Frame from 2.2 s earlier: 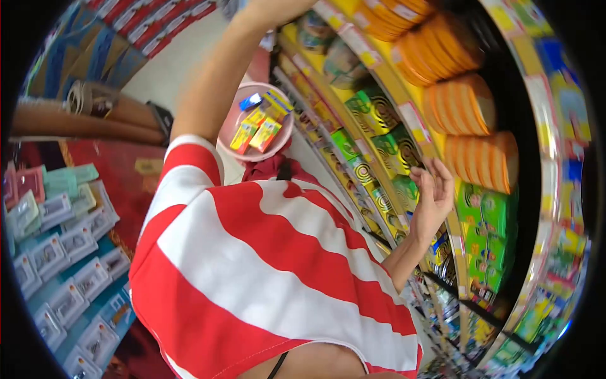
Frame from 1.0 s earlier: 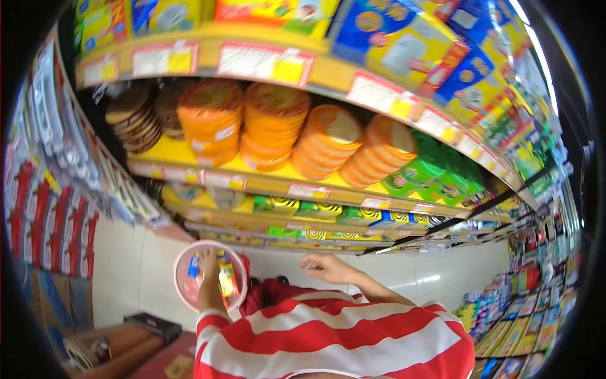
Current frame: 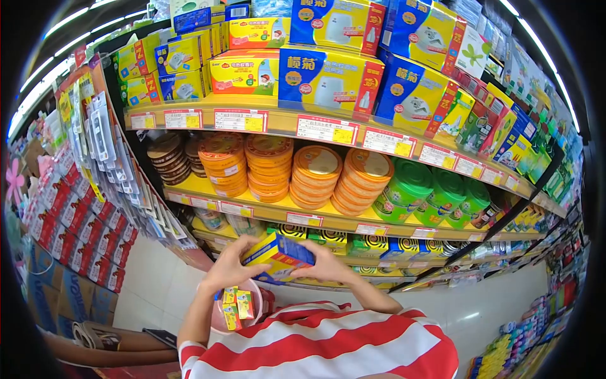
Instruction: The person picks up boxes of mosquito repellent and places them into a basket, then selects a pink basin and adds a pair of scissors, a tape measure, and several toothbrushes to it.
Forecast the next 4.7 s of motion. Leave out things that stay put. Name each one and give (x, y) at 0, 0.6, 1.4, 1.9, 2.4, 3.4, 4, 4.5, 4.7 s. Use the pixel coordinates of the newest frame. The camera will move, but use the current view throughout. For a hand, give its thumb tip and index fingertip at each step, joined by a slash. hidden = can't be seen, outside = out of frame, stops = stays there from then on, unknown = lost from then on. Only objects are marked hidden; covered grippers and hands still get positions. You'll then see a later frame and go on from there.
large blue and yellow mosquito repellent box: (277, 259) (398, 171) (413, 186) (408, 190) (376, 196) (297, 209) (308, 198) (263, 82) (229, 12)
left hand: (267, 268)/(260, 245) (283, 21)/(269, 1) (319, 16)/outside (317, 10)/outside unknown
right hand: (294, 276)/(293, 246) (406, 197)/(415, 172) (421, 209)/(428, 189) (415, 213)/(420, 193) unknown

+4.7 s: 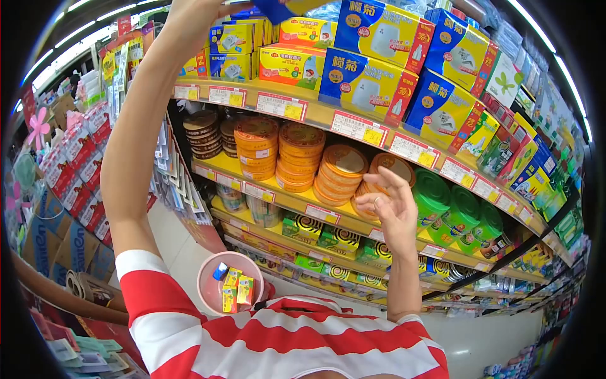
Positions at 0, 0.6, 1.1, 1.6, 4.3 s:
large blue and yellow mosquito repellent box: (289, 8) outside outside (339, 3) hidden
right hand: (376, 200)/(382, 168) (395, 215)/(401, 192) (384, 217)/(390, 196) (422, 167)/(427, 149) unknown

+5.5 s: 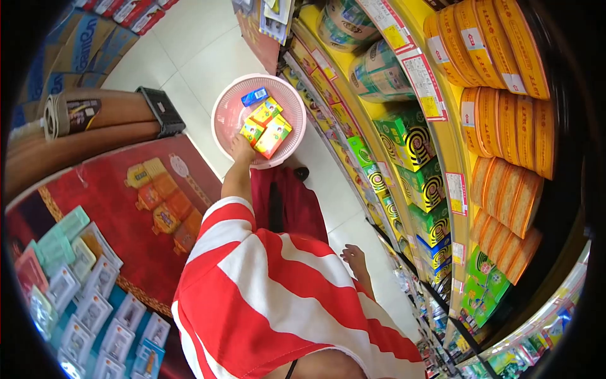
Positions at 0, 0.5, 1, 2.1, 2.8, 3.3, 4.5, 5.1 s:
yellow and orange repellent mat box: (251, 132) (259, 111) (397, 196) hidden hidden hidden hidden hidden
yellow and orange repellent mat box: (273, 136) (273, 136) (273, 136) (273, 136) (273, 136) (273, 136) (282, 116) (388, 165)
left hand: (251, 150)/(239, 135) (265, 135)/(255, 117) (346, 197)/(388, 147) unknown
right hand: (345, 250)/(345, 245) (338, 208)/(343, 198) (389, 216)/(442, 180) (442, 265)/(482, 240) (440, 254)/(474, 232) unknown

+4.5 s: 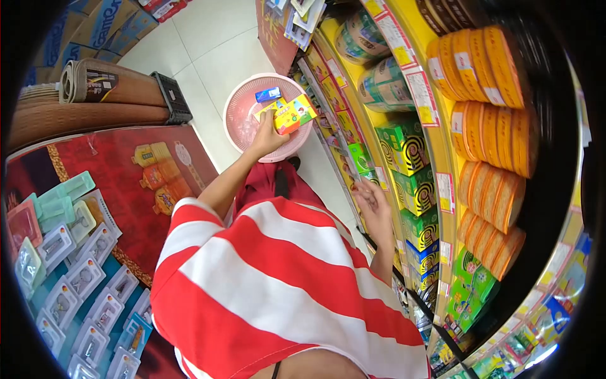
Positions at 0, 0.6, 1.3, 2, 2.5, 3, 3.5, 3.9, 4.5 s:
yellow and orange repellent mat box: (294, 114) (393, 156) hidden hidden hidden hidden hidden hidden hidden
left hand: (288, 134)/(277, 111) (350, 162)/(379, 120) unknown
right hand: (358, 198)/(363, 179) (411, 179)/(427, 157) (449, 252)/(479, 228) (441, 258)/(464, 240) (438, 254)/(461, 235) (435, 253)/(456, 236) unknown

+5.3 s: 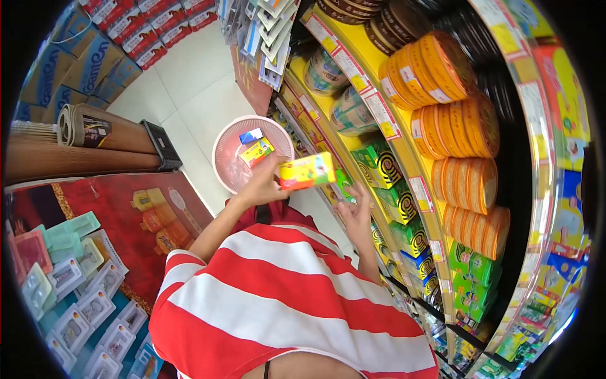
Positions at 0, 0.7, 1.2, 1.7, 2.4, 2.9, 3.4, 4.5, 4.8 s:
yellow and orange repellent mat box: (307, 171) (375, 192) (498, 84) hidden hidden hidden hidden hidden hidden
yellow and orange repellent mat box: (257, 152) (257, 152) (257, 152) (257, 152) (257, 152) (257, 152) (257, 152) (263, 154) (279, 159)
left hand: (291, 190)/(288, 161) (339, 205)/(340, 165) (465, 97)/(466, 11) unknown
right hand: (339, 206)/(355, 184) (393, 215)/(406, 194) (401, 225)/(424, 202) (398, 232)/(416, 213) (393, 232)/(407, 213) (391, 231)/(405, 213) unknown

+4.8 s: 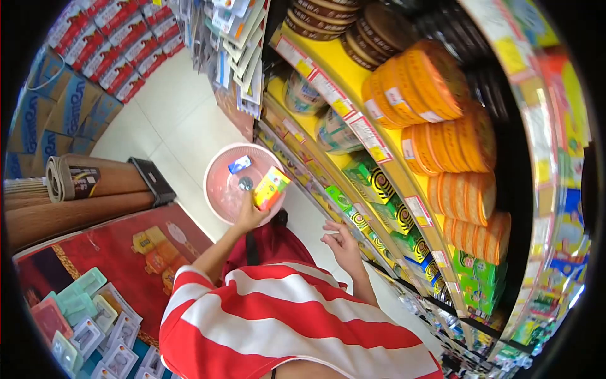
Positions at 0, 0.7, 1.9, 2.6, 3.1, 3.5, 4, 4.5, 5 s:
yellow and orange repellent mat box: (271, 189) (371, 225) hidden hidden hidden hidden hidden hidden hidden
small blue repellent box: (240, 165) (240, 165) (240, 165) (240, 165) (240, 165) (242, 163) (246, 176) (315, 204) (346, 218)
left hand: (268, 209)/(257, 192) (341, 229)/(338, 188) unknown
right hand: (326, 238)/(330, 222) (392, 238)/(406, 213) (386, 259)/(399, 237) (373, 257)/(383, 236) (330, 244)/(331, 227) (315, 239)/(315, 228) (316, 234)/(314, 221) (358, 220)/(342, 198) (366, 228)/(366, 198)

